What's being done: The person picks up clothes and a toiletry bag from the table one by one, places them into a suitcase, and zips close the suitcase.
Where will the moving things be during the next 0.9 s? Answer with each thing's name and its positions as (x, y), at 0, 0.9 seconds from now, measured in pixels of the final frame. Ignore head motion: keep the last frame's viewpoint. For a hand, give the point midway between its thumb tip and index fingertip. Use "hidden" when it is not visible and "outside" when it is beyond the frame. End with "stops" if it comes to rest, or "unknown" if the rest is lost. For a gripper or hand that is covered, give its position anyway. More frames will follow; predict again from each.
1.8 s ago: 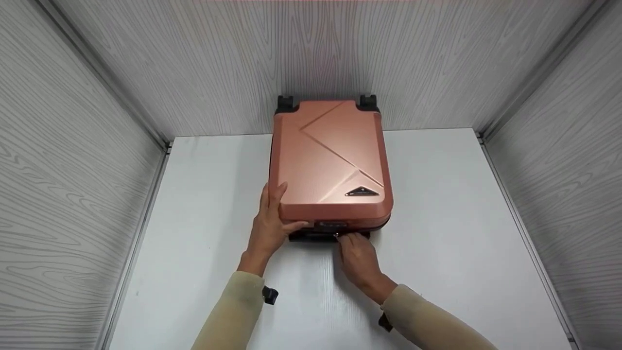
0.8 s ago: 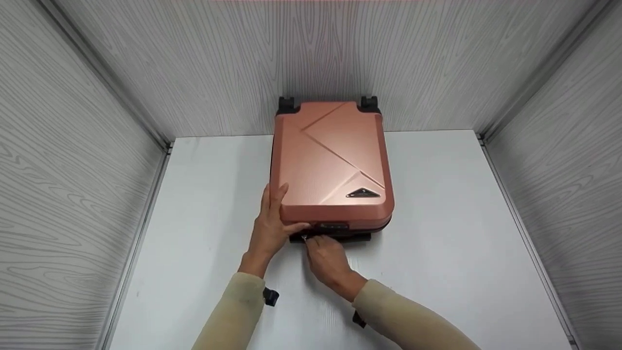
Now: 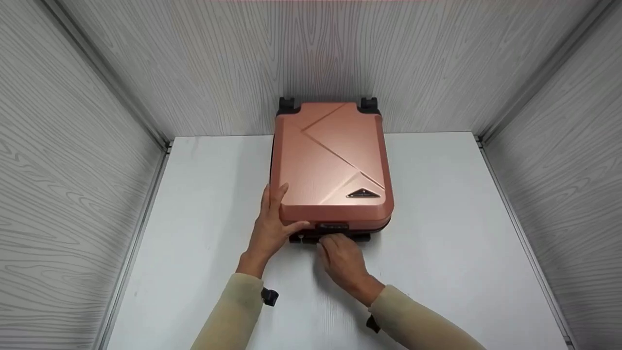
left hand: (294, 198) (271, 175)
right hand: (315, 238) (375, 183)

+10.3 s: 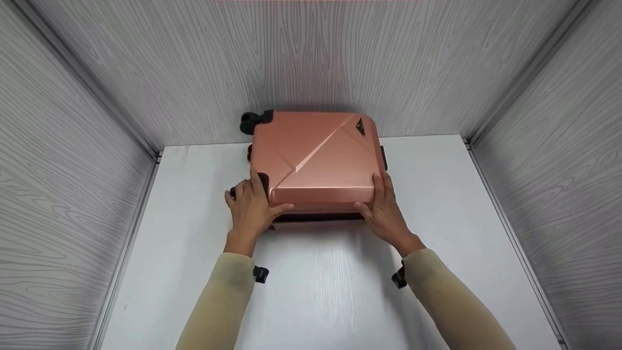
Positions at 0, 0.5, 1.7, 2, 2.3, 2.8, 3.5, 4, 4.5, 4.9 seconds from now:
right hand: (362, 184) (363, 180) (378, 176) (379, 179) (380, 181) (382, 186) (387, 197) (381, 199) (379, 207) (378, 210)

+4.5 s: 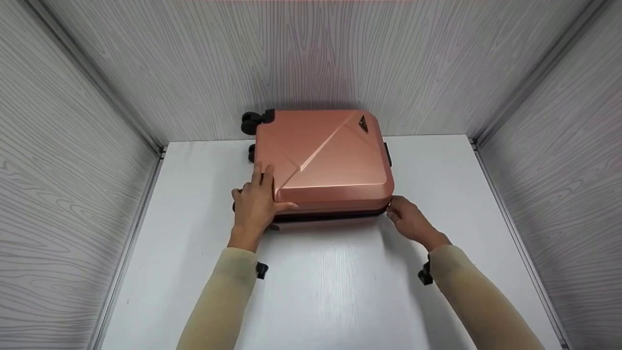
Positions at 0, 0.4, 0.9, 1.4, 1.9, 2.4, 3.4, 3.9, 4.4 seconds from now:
right hand: (383, 206) (382, 210) (378, 214) (375, 214) (368, 217) (356, 219) (350, 219) (349, 220) (336, 221)

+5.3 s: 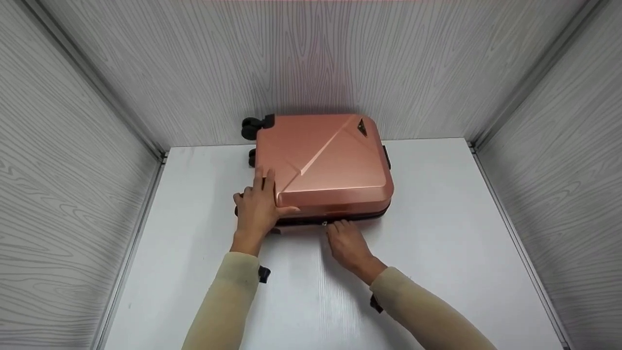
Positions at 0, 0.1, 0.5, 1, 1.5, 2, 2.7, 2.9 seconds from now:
right hand: (325, 227) (322, 227) (316, 227) (304, 228) (297, 230) (303, 228) (352, 180) (351, 178)

